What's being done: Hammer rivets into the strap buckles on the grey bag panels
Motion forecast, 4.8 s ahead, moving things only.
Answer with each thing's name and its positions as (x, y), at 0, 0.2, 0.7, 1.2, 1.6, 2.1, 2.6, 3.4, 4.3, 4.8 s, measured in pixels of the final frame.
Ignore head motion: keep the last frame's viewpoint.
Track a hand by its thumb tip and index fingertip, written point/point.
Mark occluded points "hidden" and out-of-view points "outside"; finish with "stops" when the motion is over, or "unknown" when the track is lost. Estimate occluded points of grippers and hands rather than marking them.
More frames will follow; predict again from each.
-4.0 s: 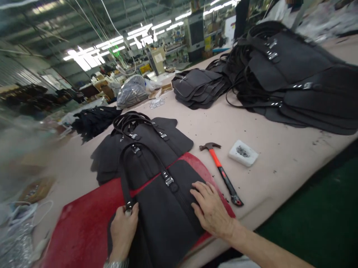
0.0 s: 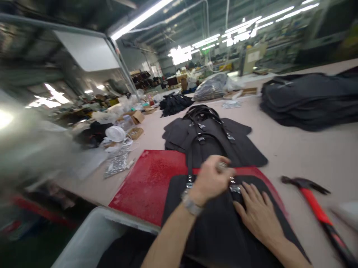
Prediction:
orange-handled claw hammer: (319, 213) (319, 213) (331, 228) (305, 204) (211, 196) (218, 167) (283, 209) (313, 219) stops
metal punch with white wrap: hidden (184, 176) (183, 181) (191, 189) (190, 186) (190, 186) (189, 187) (181, 189) hidden hidden
grey bag panel with strap: (224, 223) (224, 223) (224, 223) (224, 223) (224, 223) (224, 223) (224, 223) (224, 223) (142, 241) hidden

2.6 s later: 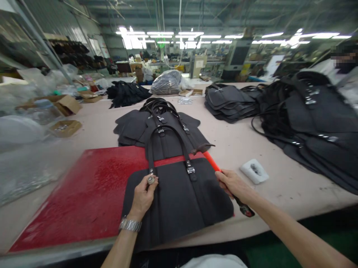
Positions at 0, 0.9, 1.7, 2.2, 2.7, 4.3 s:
orange-handled claw hammer: (220, 176) (232, 177) stops
metal punch with white wrap: (151, 180) (143, 181) hidden hidden hidden (169, 168)
grey bag panel with strap: (176, 199) (176, 199) (90, 266) hidden hidden hidden
grey bag panel with strap: (176, 141) (176, 141) (176, 141) (176, 141) (176, 141) (187, 193)
left hand: (157, 181)/(156, 177) (166, 169)/(162, 175) outside unknown
right hand: (217, 172)/(220, 182) (156, 192)/(156, 176) (190, 184)/(190, 172) (194, 184)/(192, 177) (199, 178)/(198, 167) (232, 180)/(232, 179)

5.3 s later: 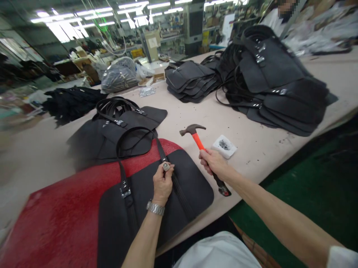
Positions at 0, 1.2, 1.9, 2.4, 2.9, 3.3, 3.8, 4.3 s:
orange-handled claw hammer: hidden (202, 160) (209, 161) (209, 161) (206, 166) (205, 166) (131, 200) (118, 195)
metal punch with white wrap: (166, 167) (165, 166) (167, 166) (126, 164) (107, 203) (111, 203) (119, 199) (121, 200)
left hand: (173, 168)/(172, 166) (172, 168)/(172, 167) (175, 163)/(174, 162) (134, 168)/(133, 159) (107, 202)/(108, 198) (114, 202)/(114, 198) (124, 201)/(125, 196) (125, 201)/(126, 196)

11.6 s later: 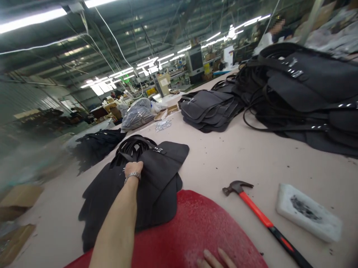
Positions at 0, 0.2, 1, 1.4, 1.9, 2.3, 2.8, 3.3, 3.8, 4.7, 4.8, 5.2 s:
orange-handled claw hammer: (263, 219) (263, 219) (276, 229) (273, 238) (272, 239) (294, 262) hidden hidden outside hidden hidden outside
grey bag panel with strap: (157, 167) (164, 175) outside outside stops
left hand: (142, 163)/(137, 165) (147, 163)/(140, 165) outside outside/(192, 258) outside/(195, 262) outside outside outside outside unknown

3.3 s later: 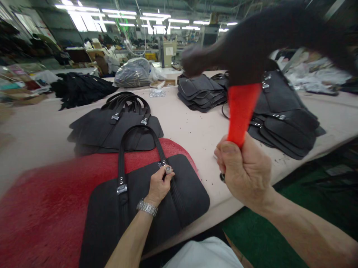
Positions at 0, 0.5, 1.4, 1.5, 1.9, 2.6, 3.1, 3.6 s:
orange-handled claw hammer: (241, 119) (215, 171) (195, 165) (195, 165) (206, 172) (182, 157) hidden hidden
metal punch with white wrap: (168, 170) (168, 172) (214, 196) (165, 176) (102, 197) (121, 190) (118, 191) (118, 193)
left hand: (172, 174)/(172, 171) (172, 174)/(173, 172) (226, 204)/(225, 193) (177, 185)/(179, 173) (103, 194)/(104, 191) (126, 192)/(126, 187) (125, 193)/(125, 189) (126, 192)/(126, 191)
right hand: (216, 155)/(216, 161) (211, 165)/(212, 172) (173, 178)/(170, 167) (181, 172)/(180, 162) (208, 167)/(211, 168) (195, 153)/(196, 161) (136, 176)/(145, 180) (142, 185)/(149, 188)

